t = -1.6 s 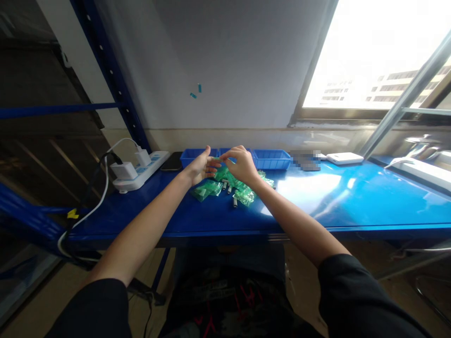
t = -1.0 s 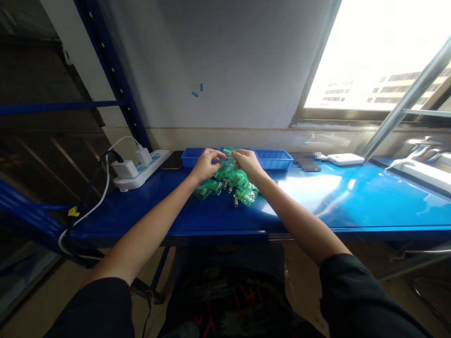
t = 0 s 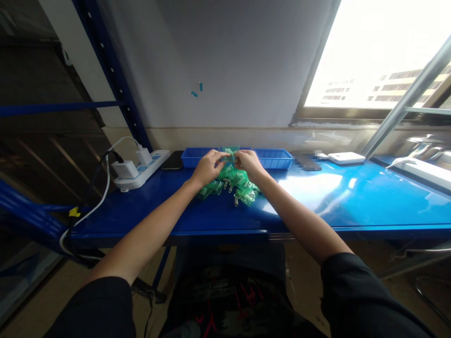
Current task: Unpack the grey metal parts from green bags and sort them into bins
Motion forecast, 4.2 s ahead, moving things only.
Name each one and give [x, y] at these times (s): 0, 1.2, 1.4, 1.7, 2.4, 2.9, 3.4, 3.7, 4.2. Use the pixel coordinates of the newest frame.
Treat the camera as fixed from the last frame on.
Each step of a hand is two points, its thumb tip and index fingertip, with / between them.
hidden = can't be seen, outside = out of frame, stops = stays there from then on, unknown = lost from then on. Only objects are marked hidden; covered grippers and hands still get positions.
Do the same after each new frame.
small green plastic bag: [230, 155] [216, 156] [219, 157] [205, 140] hidden hidden hidden hidden hidden
small green plastic bag: hidden hidden hidden hidden [220, 172] [224, 161] [218, 161] [218, 159] [234, 157]
left hand: [226, 161]/[230, 156] [217, 147]/[220, 161] [221, 155]/[219, 158] [207, 146]/[202, 138] [223, 176]/[218, 166] [228, 167]/[224, 158] [214, 149]/[218, 167] [216, 160]/[217, 161] [230, 170]/[235, 162]
right hand: [235, 154]/[232, 159] [229, 161]/[220, 153] [231, 160]/[222, 152] [229, 159]/[223, 156] [221, 175]/[220, 169] [228, 153]/[224, 161] [226, 161]/[218, 161] [223, 164]/[220, 160] [236, 156]/[234, 159]

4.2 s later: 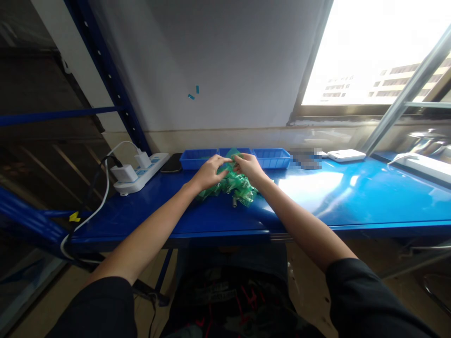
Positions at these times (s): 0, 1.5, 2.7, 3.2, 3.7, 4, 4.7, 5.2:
small green plastic bag: [232, 158] [221, 153] [231, 159] [220, 161] [229, 163] [223, 163] [230, 155] [227, 154]
left hand: [227, 171]/[233, 163] [219, 160]/[222, 159] [226, 168]/[230, 158] [219, 160]/[219, 160] [229, 167]/[229, 166] [220, 152]/[224, 168] [227, 167]/[230, 157] [223, 156]/[220, 164]
right hand: [233, 157]/[232, 160] [231, 158]/[226, 161] [232, 156]/[229, 164] [228, 167]/[220, 160] [229, 161]/[226, 163] [234, 163]/[226, 159] [235, 158]/[232, 157] [236, 163]/[227, 164]

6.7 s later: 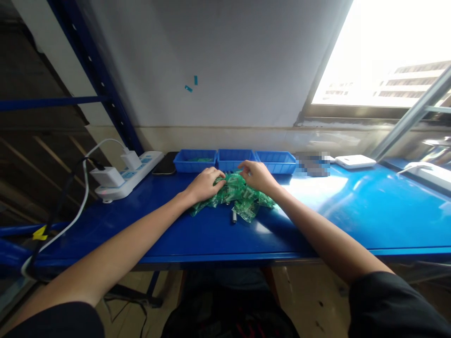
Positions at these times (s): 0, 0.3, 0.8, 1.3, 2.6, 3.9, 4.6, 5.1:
small green plastic bag: hidden [235, 177] [226, 170] [231, 170] [232, 170] [228, 170] [233, 167] [226, 166]
left hand: [225, 181]/[225, 179] [226, 183]/[226, 179] [218, 159]/[223, 173] [230, 181]/[231, 181] [227, 172]/[228, 170] [225, 165]/[225, 171] [229, 180]/[227, 176] [226, 167]/[224, 169]
right hand: [242, 173]/[238, 170] [236, 180]/[236, 167] [238, 176]/[231, 175] [230, 163]/[229, 172] [228, 179]/[230, 160] [236, 177]/[229, 171] [238, 172]/[238, 174] [235, 172]/[230, 173]

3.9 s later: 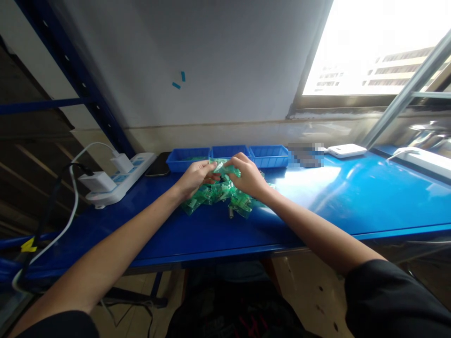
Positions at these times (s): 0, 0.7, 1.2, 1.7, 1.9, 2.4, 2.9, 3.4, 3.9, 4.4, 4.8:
small green plastic bag: [222, 167] [227, 164] [220, 163] [220, 165] [220, 167] [201, 162] hidden hidden hidden hidden hidden
small green plastic bag: hidden hidden hidden hidden hidden hidden [211, 168] [224, 166] [219, 164] stops
left hand: [218, 161]/[219, 168] [224, 177]/[221, 173] [219, 164]/[218, 166] [216, 159]/[222, 168] [217, 164]/[216, 171] [208, 164]/[204, 171] [216, 175]/[209, 169] [223, 171]/[217, 167] [219, 166]/[216, 163] [215, 158]/[220, 171] [220, 167]/[216, 167]
right hand: [230, 174]/[223, 167] [232, 168]/[232, 170] [229, 168]/[224, 169] [231, 166]/[224, 165] [232, 169]/[220, 168] [231, 168]/[224, 165] [225, 173]/[223, 168] [231, 163]/[235, 168] [227, 172]/[222, 170] [228, 169]/[222, 169] [224, 165]/[224, 173]

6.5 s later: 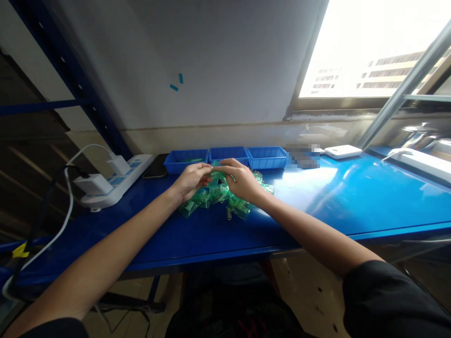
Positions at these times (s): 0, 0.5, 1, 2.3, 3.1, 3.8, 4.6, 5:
small green plastic bag: [217, 171] [221, 163] [195, 149] hidden hidden hidden hidden hidden
small green plastic bag: hidden hidden hidden hidden [260, 194] [277, 194] [266, 159] [226, 167]
left hand: [215, 168]/[213, 169] [225, 173]/[223, 174] [194, 147]/[194, 155] [215, 181]/[213, 177] [221, 198]/[217, 189] [223, 196]/[213, 190] [226, 181]/[222, 172] [224, 168]/[219, 172]
right hand: [228, 176]/[212, 170] [226, 164]/[223, 170] [228, 169]/[218, 160] [235, 167]/[234, 171] [237, 179]/[234, 167] [248, 178]/[245, 170] [255, 169]/[255, 152] [225, 176]/[226, 160]

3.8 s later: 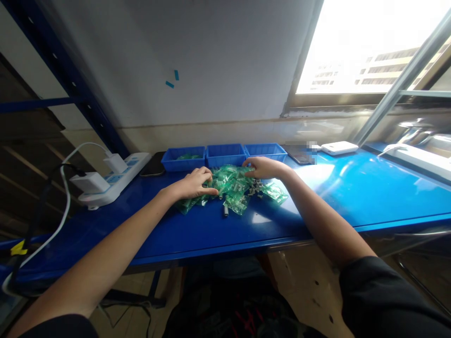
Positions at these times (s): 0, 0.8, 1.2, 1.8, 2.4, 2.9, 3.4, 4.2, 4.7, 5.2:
small green plastic bag: [273, 191] [263, 156] [223, 163] [221, 168] [220, 171] [219, 174] [218, 169] [221, 164] [220, 167] [225, 162]
left hand: [220, 193]/[210, 187] [223, 178]/[219, 170] [220, 165]/[216, 169] [224, 174]/[223, 172] [220, 166]/[219, 170] [220, 167]/[218, 173] [210, 154]/[217, 174] [215, 161]/[220, 168] [218, 169]/[220, 164] [220, 174]/[223, 166]
right hand: [245, 175]/[242, 167] [252, 165]/[252, 149] [222, 173]/[223, 157] [228, 162]/[230, 164] [221, 171]/[227, 173] [220, 168]/[222, 171] [226, 164]/[223, 166] [228, 164]/[224, 169] [224, 164]/[221, 168] [232, 166]/[230, 162]

